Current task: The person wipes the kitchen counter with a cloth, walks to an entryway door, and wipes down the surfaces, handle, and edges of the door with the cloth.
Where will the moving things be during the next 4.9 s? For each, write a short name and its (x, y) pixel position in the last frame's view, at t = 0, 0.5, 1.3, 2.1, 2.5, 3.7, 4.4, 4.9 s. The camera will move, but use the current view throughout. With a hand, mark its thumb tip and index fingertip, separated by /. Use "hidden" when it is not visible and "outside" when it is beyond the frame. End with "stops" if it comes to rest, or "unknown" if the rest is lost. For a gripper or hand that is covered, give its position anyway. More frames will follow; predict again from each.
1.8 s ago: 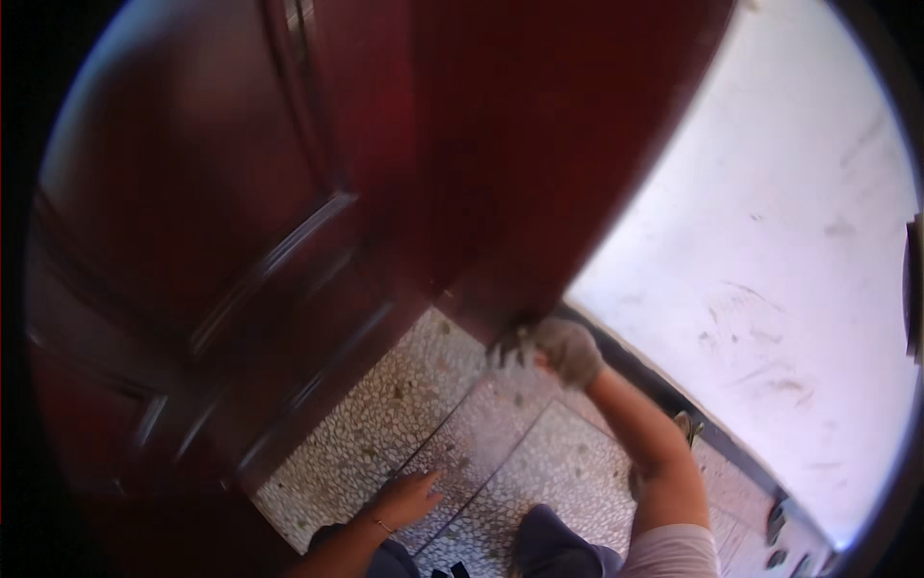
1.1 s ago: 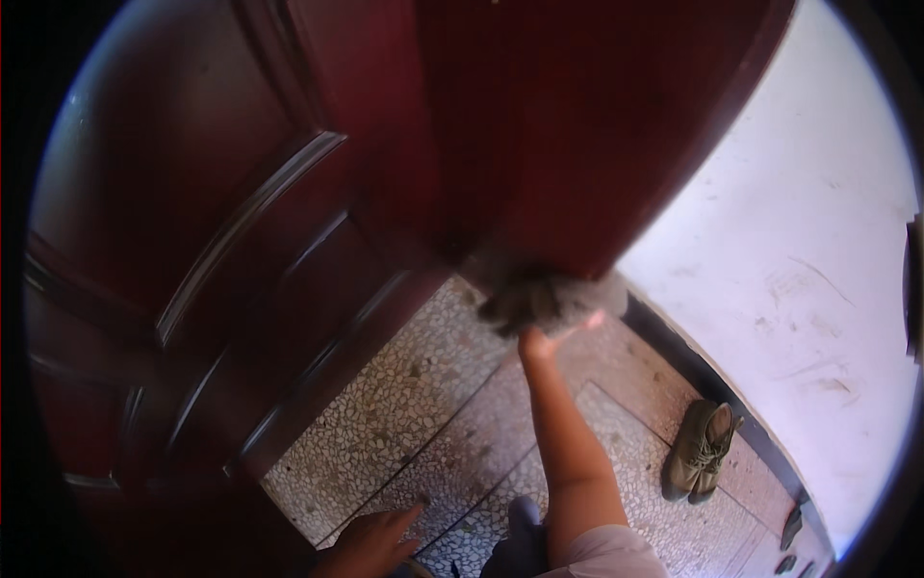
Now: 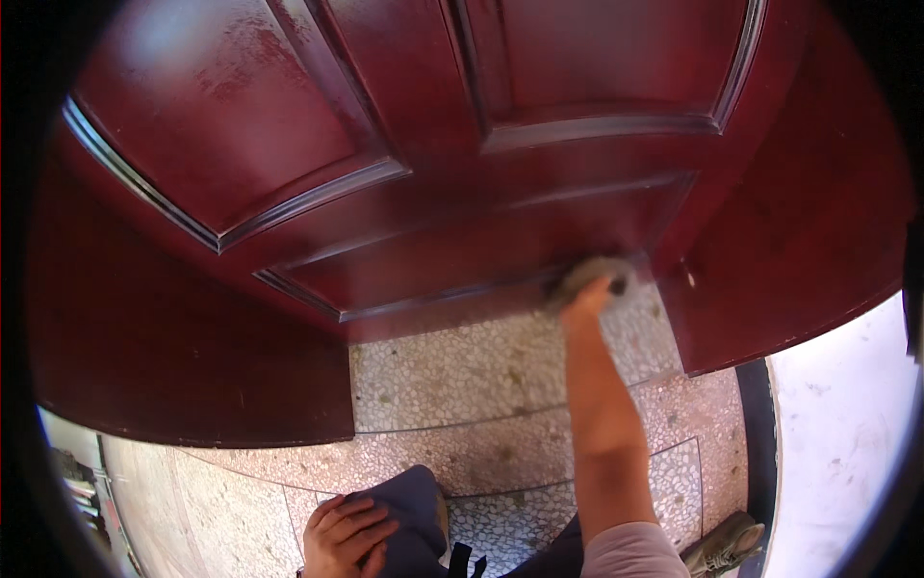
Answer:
gray-brown cloth: (589, 279) (422, 328) (637, 299) (760, 24) hidden hidden hidden hidden
left hand: (383, 544)/(394, 526) (383, 534)/(394, 518) (414, 522)/(419, 506) (427, 576)/(432, 557) outside/(360, 546) unknown
right hand: (607, 271)/(597, 272) (508, 310)/(494, 301) (662, 288)/(655, 277) (788, 12)/(776, 21) unknown

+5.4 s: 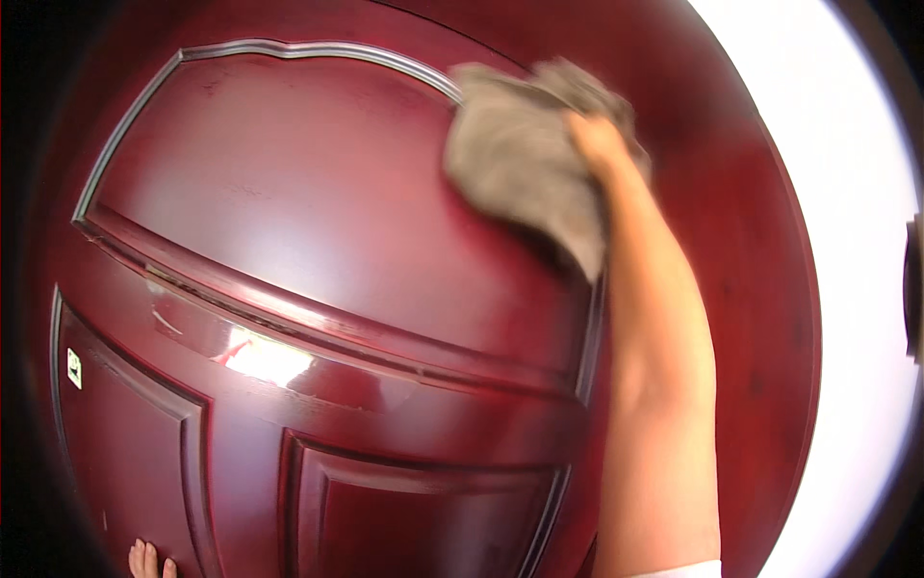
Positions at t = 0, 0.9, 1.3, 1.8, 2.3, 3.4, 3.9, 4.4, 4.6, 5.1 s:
gray-brown cloth: (534, 159) (572, 534) outside outside (569, 286) (193, 34) hidden hidden hidden hidden
right hand: (564, 123)/(579, 116) (577, 514)/(588, 487) (535, 566)/(508, 554) (581, 574)/(598, 564) (558, 233)/(563, 225) outside unknown

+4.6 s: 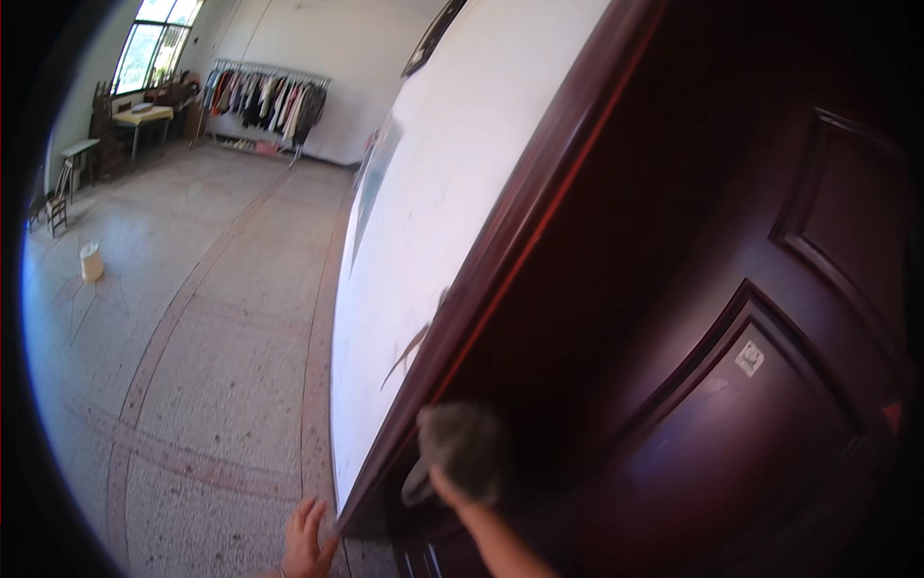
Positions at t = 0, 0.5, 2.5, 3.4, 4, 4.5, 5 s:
gray-brown cloth: (459, 451) (508, 289) (260, 565) (269, 567) (286, 567) (465, 507) (592, 329)
dark red paneled door: (787, 455) (787, 455) outside (558, 407) stops
left hand: (337, 538)/(324, 504) (303, 560)/(298, 534) (255, 557)/(269, 568) (255, 559)/(272, 567) (273, 559)/(288, 564) (252, 535)/(261, 532) (249, 561)/(255, 562)
right hand: (432, 426)/(438, 415) (509, 211)/(502, 168) unknown

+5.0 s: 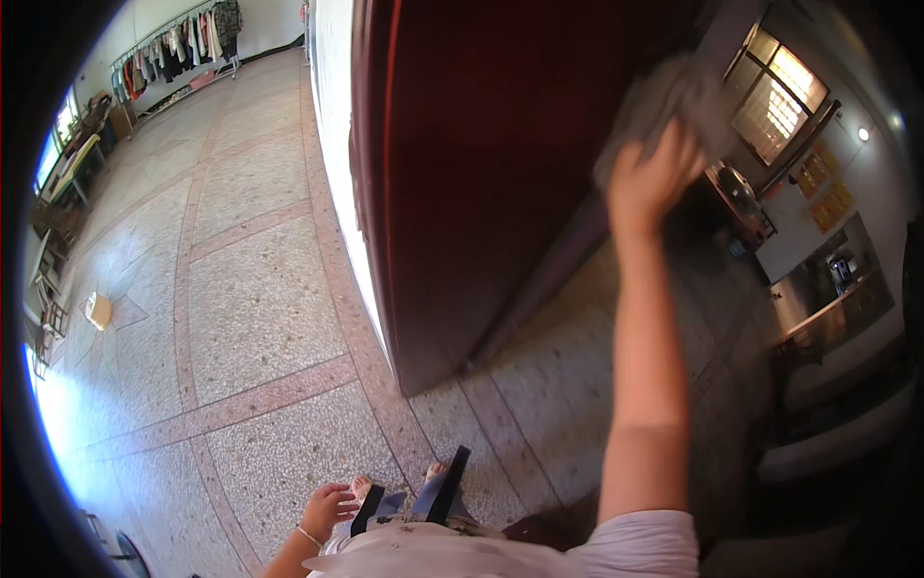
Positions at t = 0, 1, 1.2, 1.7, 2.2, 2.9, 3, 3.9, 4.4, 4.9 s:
gray-brown cloth: (667, 118) (719, 26) hidden (436, 197) hidden (701, 28) outside (577, 227) (564, 263) (439, 338)
left hand: (343, 494)/(348, 489) (365, 478)/(364, 468) (341, 486)/(341, 480) (324, 463)/(324, 450) (350, 478)/(352, 470) (365, 406)/(368, 396) (394, 399)/(396, 391) (419, 412)/(419, 406) (399, 461)/(399, 458) (409, 373)/(413, 363)
right hand: (637, 146)/(663, 119) outside unknown

